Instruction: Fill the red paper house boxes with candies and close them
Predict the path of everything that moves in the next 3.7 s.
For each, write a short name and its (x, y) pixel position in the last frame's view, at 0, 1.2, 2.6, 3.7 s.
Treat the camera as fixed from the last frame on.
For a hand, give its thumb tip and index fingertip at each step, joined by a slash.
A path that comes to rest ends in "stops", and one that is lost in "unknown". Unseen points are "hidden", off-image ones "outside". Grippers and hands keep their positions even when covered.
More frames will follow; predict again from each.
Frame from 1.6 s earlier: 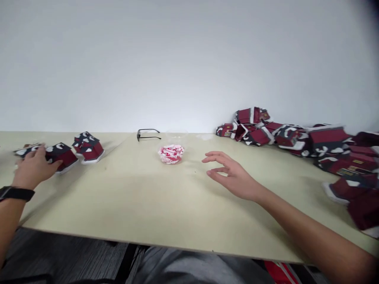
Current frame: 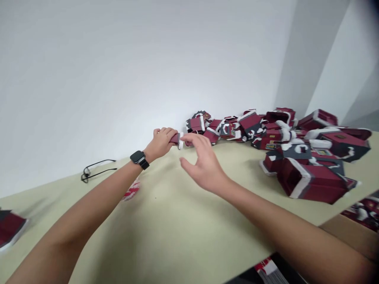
red paper house box: (175, 140) (174, 178) (158, 173) (159, 172)
red and white candy piece: hidden hidden (161, 180) (160, 163)
left hand: (173, 141)/(178, 137) (129, 189)/(129, 186) (151, 176)/(163, 178) (155, 166)/(153, 146)
right hand: (183, 158)/(178, 142) (179, 182)/(180, 175) (164, 174)/(175, 171) (163, 177)/(166, 162)

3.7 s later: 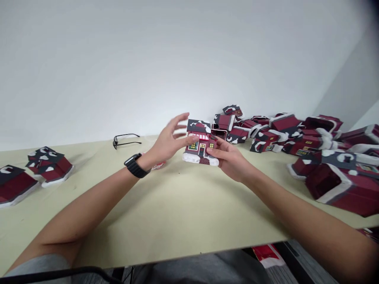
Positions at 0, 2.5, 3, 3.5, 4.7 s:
red paper house box: (201, 144) hidden hidden hidden outside
red paper house box: (219, 135) (219, 135) (215, 137) (211, 139) (203, 153)
right hand: (205, 148)/(203, 138) (201, 156)/(198, 150) (205, 154)/(201, 155) (218, 137)/(215, 132) (212, 141)/(220, 134)

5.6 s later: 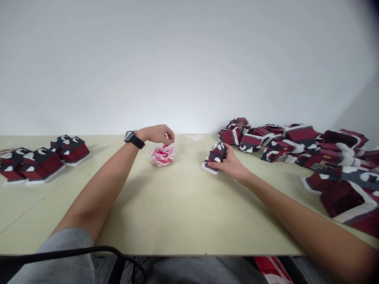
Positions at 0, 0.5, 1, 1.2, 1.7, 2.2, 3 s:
red paper house box: (215, 158) (216, 154) (221, 155) (224, 155) (224, 156) (225, 154) (214, 173)
red and white candy piece: (168, 136) (220, 137) (224, 139) (225, 139) (223, 142) (224, 142) hidden
left hand: (169, 145)/(172, 145) (218, 139)/(227, 140) (223, 141)/(228, 138) (225, 141)/(227, 139) (221, 142)/(227, 142) (224, 141)/(223, 138) (235, 133)/(231, 160)
right hand: (207, 163)/(222, 143) (225, 152)/(213, 147) (233, 153)/(214, 146) (235, 150)/(218, 148) (234, 149)/(218, 149) (237, 150)/(216, 147) (217, 177)/(208, 163)

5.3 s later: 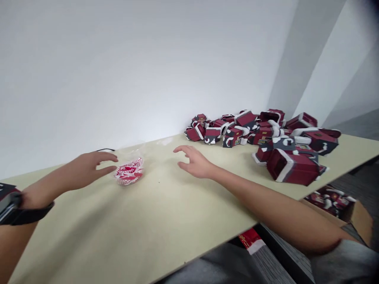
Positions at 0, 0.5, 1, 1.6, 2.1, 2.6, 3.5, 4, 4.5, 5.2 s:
red paper house box: (212, 136) (213, 137) (202, 146) (195, 156) (196, 160) (185, 156) (170, 173) (173, 170) (173, 169) (155, 202)
red and white candy piece: hidden hidden hidden hidden hidden (130, 151) (164, 167) (164, 165) (163, 163) hidden
right hand: (181, 162)/(175, 152) (211, 145)/(208, 136) (205, 144)/(202, 144) (197, 153)/(200, 143) (197, 170)/(195, 152) (181, 156)/(182, 148) (182, 151)/(165, 163) (183, 147)/(164, 166) (183, 146)/(164, 164) (165, 187)/(157, 185)

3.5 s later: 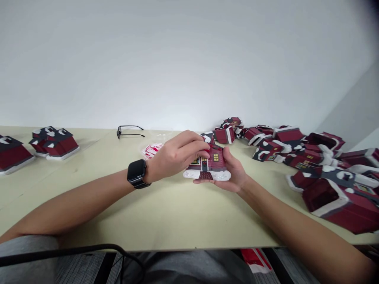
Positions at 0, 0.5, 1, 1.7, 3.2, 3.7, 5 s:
red paper house box: (207, 160) (212, 158) (212, 158) (196, 180) hidden hidden hidden
red paper house box: (224, 135) (224, 135) (224, 135) (224, 135) (224, 135) (223, 135) (198, 156)
left hand: (207, 153)/(209, 151) (203, 151)/(214, 151) (206, 148)/(208, 148) (202, 143)/(198, 158) (81, 141)/(79, 127) (152, 158)/(159, 149) (168, 146)/(171, 148)
right hand: (223, 144)/(198, 151) (224, 140)/(197, 153) (224, 139)/(197, 152) (200, 171)/(185, 169) (192, 165)/(189, 157) (221, 138)/(226, 127) (193, 163)/(203, 142)

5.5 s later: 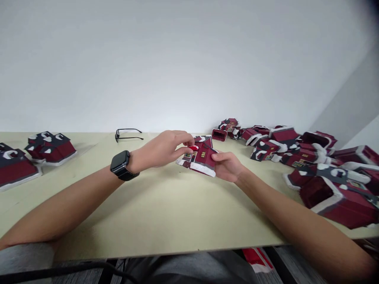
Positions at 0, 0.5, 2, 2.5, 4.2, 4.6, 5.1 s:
red paper house box: (200, 155) (201, 158) (184, 185) (182, 175) hidden hidden hidden
red paper house box: (267, 151) (267, 151) (267, 151) (267, 151) (262, 148) (256, 152) (237, 160)
left hand: (191, 149)/(192, 150) (191, 146)/(190, 152) (200, 138)/(195, 170) (198, 155)/(194, 150) (146, 153)/(148, 149) (153, 150)/(159, 147) (150, 155)/(153, 152)
right hand: (208, 158)/(194, 150) (210, 155)/(193, 154) (187, 186)/(180, 172) (181, 184)/(180, 155) (249, 145)/(257, 135) (245, 142)/(251, 141) (253, 153)/(235, 143)

